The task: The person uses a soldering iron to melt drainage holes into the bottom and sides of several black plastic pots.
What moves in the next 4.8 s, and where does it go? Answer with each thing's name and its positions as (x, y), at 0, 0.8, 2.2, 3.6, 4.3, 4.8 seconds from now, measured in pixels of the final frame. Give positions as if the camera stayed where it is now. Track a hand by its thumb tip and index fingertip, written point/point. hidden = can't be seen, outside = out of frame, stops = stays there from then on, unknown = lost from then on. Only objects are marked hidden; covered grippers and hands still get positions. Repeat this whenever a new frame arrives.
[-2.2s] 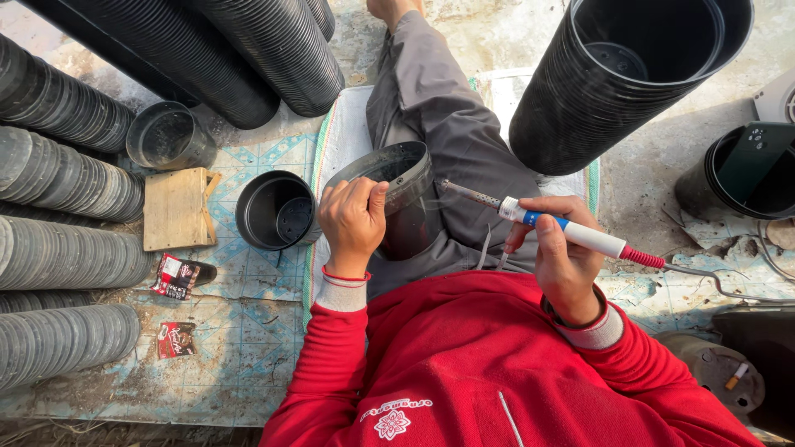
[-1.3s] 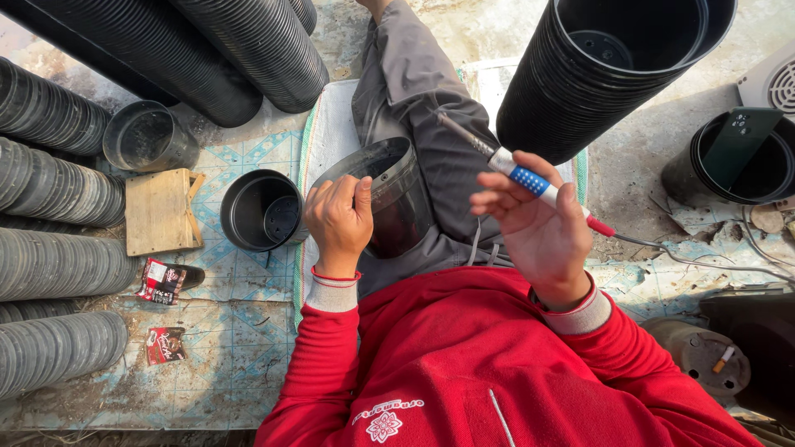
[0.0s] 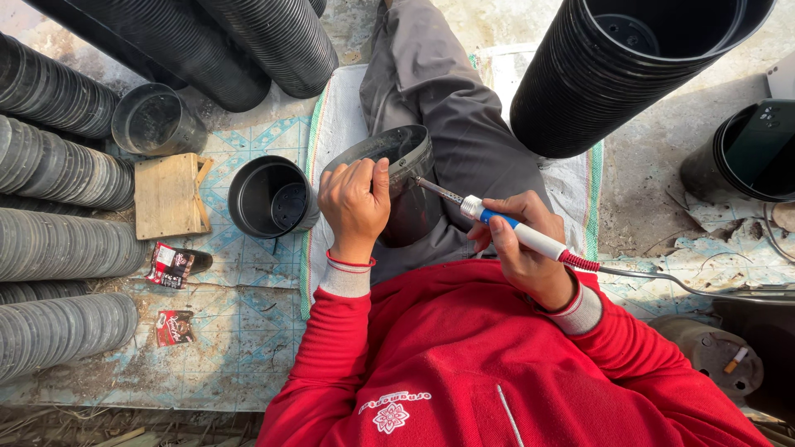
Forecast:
soldering iron: (499, 222) (493, 222) (555, 145) (493, 222) stops
dusty gray-black plastic pot: (379, 151) (380, 152) (420, 176) (385, 150) stops
black plastic pot: (400, 199) (400, 198) (427, 243) (401, 198) stops
left hand: (384, 158)/(373, 186) (386, 161)/(374, 190) (320, 177)/(353, 200) (383, 151)/(374, 180) (387, 154)/(376, 184) (389, 160)/(377, 189)
right hand: (495, 215)/(491, 209) (481, 214)/(480, 206) (568, 138)/(549, 125) (490, 215)/(485, 207) (483, 213)/(480, 207) (475, 212)/(475, 204)

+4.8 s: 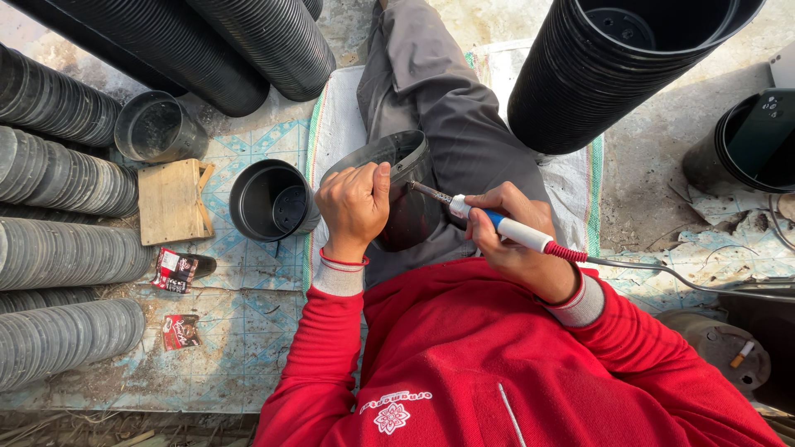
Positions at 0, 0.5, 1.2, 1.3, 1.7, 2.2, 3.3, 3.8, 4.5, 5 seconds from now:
soldering iron: (487, 217) (483, 216) (480, 216) (479, 216) (604, 213) (681, 222) (644, 242) (623, 239) (613, 235) (601, 236)
dusty gray-black plastic pot: (379, 154) (378, 155) (379, 156) (378, 156) (382, 149) (394, 13) outside (236, 182) (264, 184) (252, 183)
black plastic pot: (401, 202) (402, 204) (402, 206) (402, 206) (400, 191) (453, 28) hidden hidden hidden hidden
left hand: (385, 162)/(374, 190) (386, 163)/(374, 191) (385, 165)/(376, 194) (386, 164)/(375, 194) (373, 172)/(369, 168) (412, 51)/(393, 21) (382, 14)/outside (280, 210)/(272, 204) (291, 209)/(288, 206) (282, 207)/(275, 208)
right hand: (472, 211)/(472, 203) (467, 209)/(470, 202) (463, 209)/(467, 201) (463, 208)/(467, 200) (613, 207)/(594, 204) (715, 213)/(678, 223) (666, 234)/(638, 231) (649, 233)/(624, 245) (637, 228)/(613, 243) (624, 228)/(601, 242)

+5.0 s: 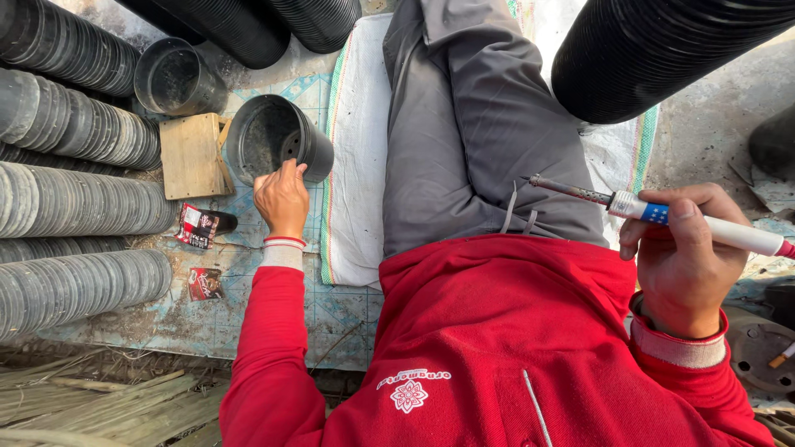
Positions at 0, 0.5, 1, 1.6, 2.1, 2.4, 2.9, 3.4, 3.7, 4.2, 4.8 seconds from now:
soldering iron: (656, 214) (565, 152) (577, 142) (591, 138) (673, 150) (707, 164) (703, 198) (657, 223) (641, 229) (606, 233) (582, 225)
dusty gray-black plastic pot: (272, 138) (361, 140) (403, 141) (429, 132) (256, 122) (266, 151) (386, 138) (451, 127) (458, 124) (467, 121) (465, 122)
black plastic pot: hidden hidden hidden hidden (336, 128) (332, 160) (417, 176) (468, 177) (495, 173) (486, 175) (481, 174)
black plastic pot: (313, 151) (421, 146) (478, 163) (493, 150) (549, 150) (576, 144) (621, 152) (719, 298) stops
left hand: (302, 165)/(295, 166) (354, 192)/(359, 211) (394, 200)/(409, 207) (413, 167)/(410, 199) (249, 170)/(272, 170) (266, 196)/(289, 208) (388, 172)/(382, 165) (455, 181)/(450, 134) (458, 178)/(457, 135) (473, 172)/(475, 129) (471, 175)/(474, 132)
right hand: (686, 205)/(654, 220) (515, 235)/(564, 126) (494, 237)/(571, 128) (505, 219)/(582, 130) (551, 235)/(666, 142) (565, 232)/(692, 150) (664, 224)/(690, 177) (667, 238)/(665, 204) (652, 239)/(646, 212) (606, 230)/(606, 218) (580, 218)/(582, 210)

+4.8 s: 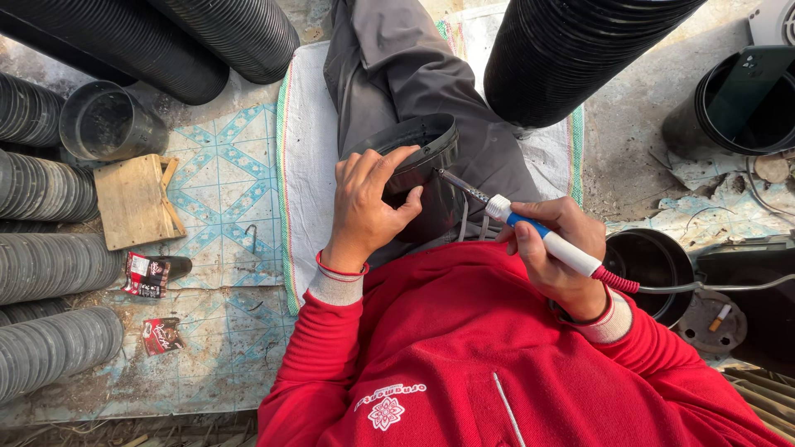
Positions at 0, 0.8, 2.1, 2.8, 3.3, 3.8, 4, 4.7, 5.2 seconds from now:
soldering iron: (524, 225) (516, 227) (558, 115) (511, 145) (520, 216) (506, 216) (505, 216) (498, 222) (497, 222)
dusty gray-black plastic pot: (405, 139) (401, 144) (429, 176) (433, 161) (394, 127) (392, 127) (391, 127) (388, 132) (390, 137)
black plastic pot: (419, 190) (416, 195) (437, 247) (443, 214) (409, 178) (404, 179) (403, 179) (405, 183) (407, 187)
left hand: (419, 188)/(414, 148) (413, 198)/(409, 161) (361, 241)/(360, 177) (438, 175)/(406, 192) (406, 139)/(381, 165) (398, 139)/(378, 166) (398, 139)/(377, 167) (397, 153)/(375, 179) (398, 160)/(378, 187)
right hand: (521, 219)/(522, 211) (502, 216)/(507, 212) (580, 123)/(558, 103) (508, 139)/(509, 120) (520, 213)/(514, 199) (506, 211)/(501, 200) (505, 212)/(499, 201) (488, 216)/(490, 203) (488, 214)/(489, 204)

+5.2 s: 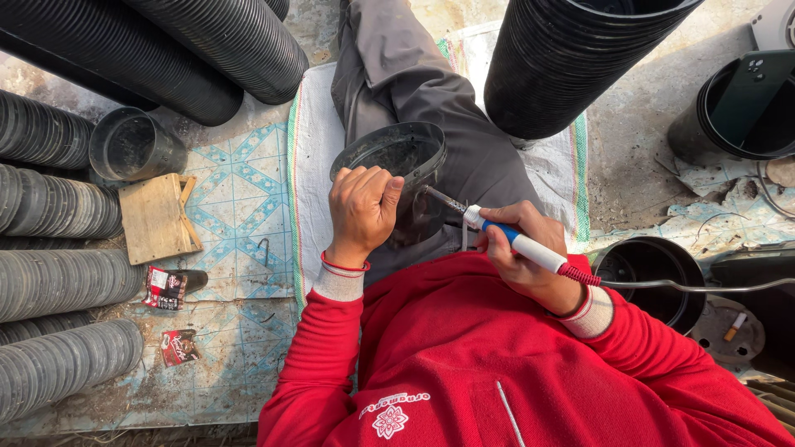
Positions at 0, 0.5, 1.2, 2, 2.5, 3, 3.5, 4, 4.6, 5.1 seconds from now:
soldering iron: (499, 231) (492, 235) (518, 120) (511, 229) (497, 231) (493, 231) (493, 227) (492, 225) (491, 226) (601, 211)
dusty gray-black plastic pot: (394, 151) (393, 151) (434, 187) (384, 143) (384, 143) (384, 144) (384, 149) (384, 150) (386, 150) (357, 149)
black plastic pot: (411, 199) (411, 198) (439, 246) (404, 194) (405, 196) (405, 197) (405, 198) (406, 199) (408, 200) (384, 182)
left hand: (401, 174)/(383, 199) (397, 169)/(379, 197) (318, 180)/(373, 172) (390, 152)/(376, 183) (386, 152)/(375, 185) (388, 157)/(374, 188) (394, 163)/(375, 195) (396, 165)/(376, 197) (398, 167)/(377, 198) (341, 180)/(349, 174)
right hand: (491, 224)/(491, 214) (485, 239)/(487, 221) (543, 112)/(517, 105) (511, 228)/(503, 211) (492, 227)/(489, 212) (487, 226)/(483, 214) (482, 223)/(479, 210) (480, 220)/(477, 207) (474, 219)/(475, 208) (609, 209)/(587, 201)

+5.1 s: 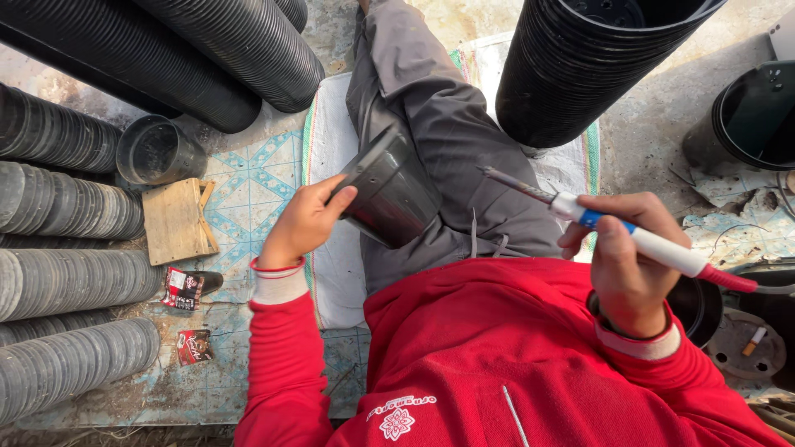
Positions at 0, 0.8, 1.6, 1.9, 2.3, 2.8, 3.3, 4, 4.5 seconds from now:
soldering iron: (602, 221) (693, 211) (730, 202) (693, 220) (735, 237) (667, 200) (631, 200) (581, 207) (542, 239)
dusty gray-black plastic pot: (365, 161) (323, 36) outside outside (317, 102) (398, 184) (452, 197) (417, 172) (397, 153)
black plastic pot: (391, 192) (443, 44) hidden hidden hidden hidden hidden hidden hidden
black plastic pot: (689, 310) (689, 310) (689, 310) (689, 310) (664, 280) (521, 226) (458, 242) (424, 222) (408, 199)
left hand: (349, 191)/(357, 185) (329, 103)/(334, 60) outside (404, 98)/(370, 115) (377, 201)/(345, 214) (396, 283)/(385, 292) (477, 264)/(459, 234) (437, 219)/(421, 192) (417, 195)/(416, 163)
right hand: (610, 219)/(589, 211) (720, 211)/(695, 208) (733, 206)/(717, 185) (657, 239)/(682, 206) (714, 236)/(723, 220) (631, 200)/(649, 184) (608, 196)/(609, 184) (594, 231)/(599, 187) (538, 235)/(541, 224)

